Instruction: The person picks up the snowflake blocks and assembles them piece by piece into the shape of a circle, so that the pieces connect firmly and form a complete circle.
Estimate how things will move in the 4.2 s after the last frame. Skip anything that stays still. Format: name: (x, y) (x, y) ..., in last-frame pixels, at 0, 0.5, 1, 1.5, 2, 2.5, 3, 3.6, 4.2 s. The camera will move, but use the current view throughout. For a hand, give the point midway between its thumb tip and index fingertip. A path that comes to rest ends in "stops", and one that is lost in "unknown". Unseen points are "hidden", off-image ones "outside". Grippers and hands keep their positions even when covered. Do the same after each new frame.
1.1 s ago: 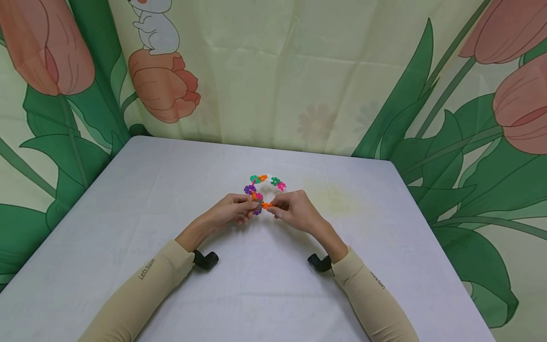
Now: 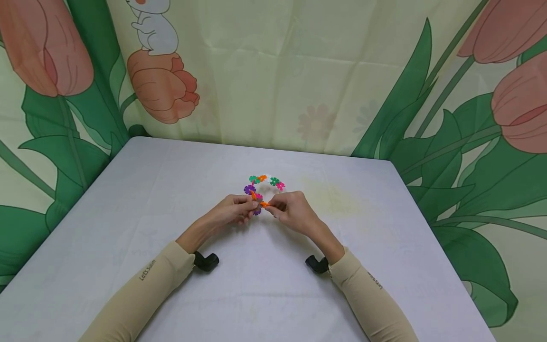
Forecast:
purple snowflake block: (256, 211) (256, 211) (255, 209) (259, 211) (264, 212) (269, 206) stops
left hand: (259, 210) (257, 204) stops

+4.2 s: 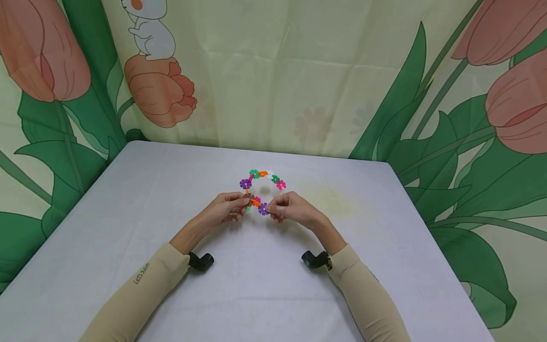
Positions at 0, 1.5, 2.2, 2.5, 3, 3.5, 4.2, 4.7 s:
multicolored snowflake block ring: (262, 187) (259, 190) (250, 178) (250, 178) (253, 180) (256, 183) stops
orange snowflake block: (255, 202) (253, 198) (239, 187) (239, 187) (242, 189) (245, 191) stops
purple snowflake block: (263, 209) (259, 205) (247, 193) (247, 192) (250, 195) (252, 198) stops
light green snowflake block: (248, 208) (248, 208) (248, 208) (245, 206) (257, 215) (262, 217) (265, 202) (264, 202)
left hand: (251, 204) (259, 212) (247, 198) (246, 198) (249, 201) (251, 204) stops
right hand: (269, 213) (263, 209) (250, 208) (248, 209) (263, 218) (267, 221) (270, 207) (268, 207)

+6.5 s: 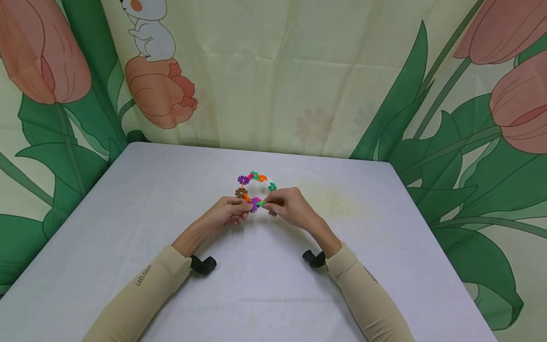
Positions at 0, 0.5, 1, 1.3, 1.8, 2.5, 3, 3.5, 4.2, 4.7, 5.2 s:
orange snowflake block: (247, 198) (247, 196) (242, 189) (241, 187) (242, 187) (243, 189) stops
purple snowflake block: (255, 204) (254, 201) (248, 195) (247, 194) (248, 195) (248, 195) stops
pink snowflake block: (256, 202) (256, 202) (256, 202) (256, 202) (257, 204) (265, 214) (269, 209) (270, 202) (267, 201) stops
left hand: (254, 210) (254, 208) (251, 201) stops
right hand: (266, 208) (265, 206) (262, 206) (259, 207) (261, 211) (270, 219) (274, 214) (275, 206) stops

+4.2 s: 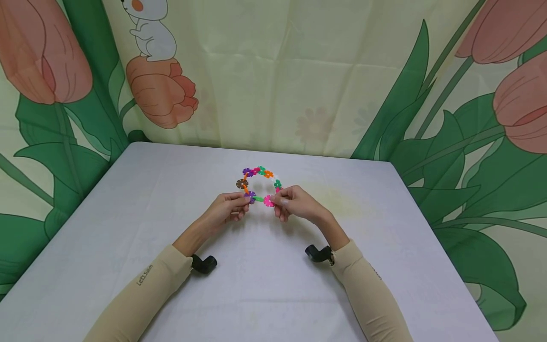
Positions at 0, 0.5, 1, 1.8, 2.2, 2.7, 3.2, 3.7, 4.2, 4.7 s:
right hand: (275, 207) (274, 208) (274, 209) (270, 208) (270, 206) (265, 209) (282, 192) (282, 202) (280, 198) (279, 199)

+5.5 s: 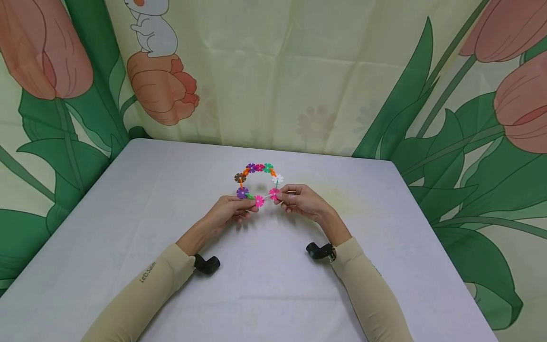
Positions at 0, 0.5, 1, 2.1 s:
multicolored snowflake block ring: (259, 184) (261, 184) (261, 185) (269, 203)
orange snowflake block: (241, 184) (244, 185) (244, 186) (252, 203)
purple snowflake block: (242, 193) (244, 193) (244, 194) (254, 211)
light green snowflake block: (250, 197) (251, 198) (252, 199) (261, 214)
pink snowflake block: (259, 200) (260, 202) (259, 203) (269, 218)
left hand: (259, 205) (260, 206) (260, 208) (254, 216)
right hand: (280, 197) (280, 201) (278, 204) (288, 218)

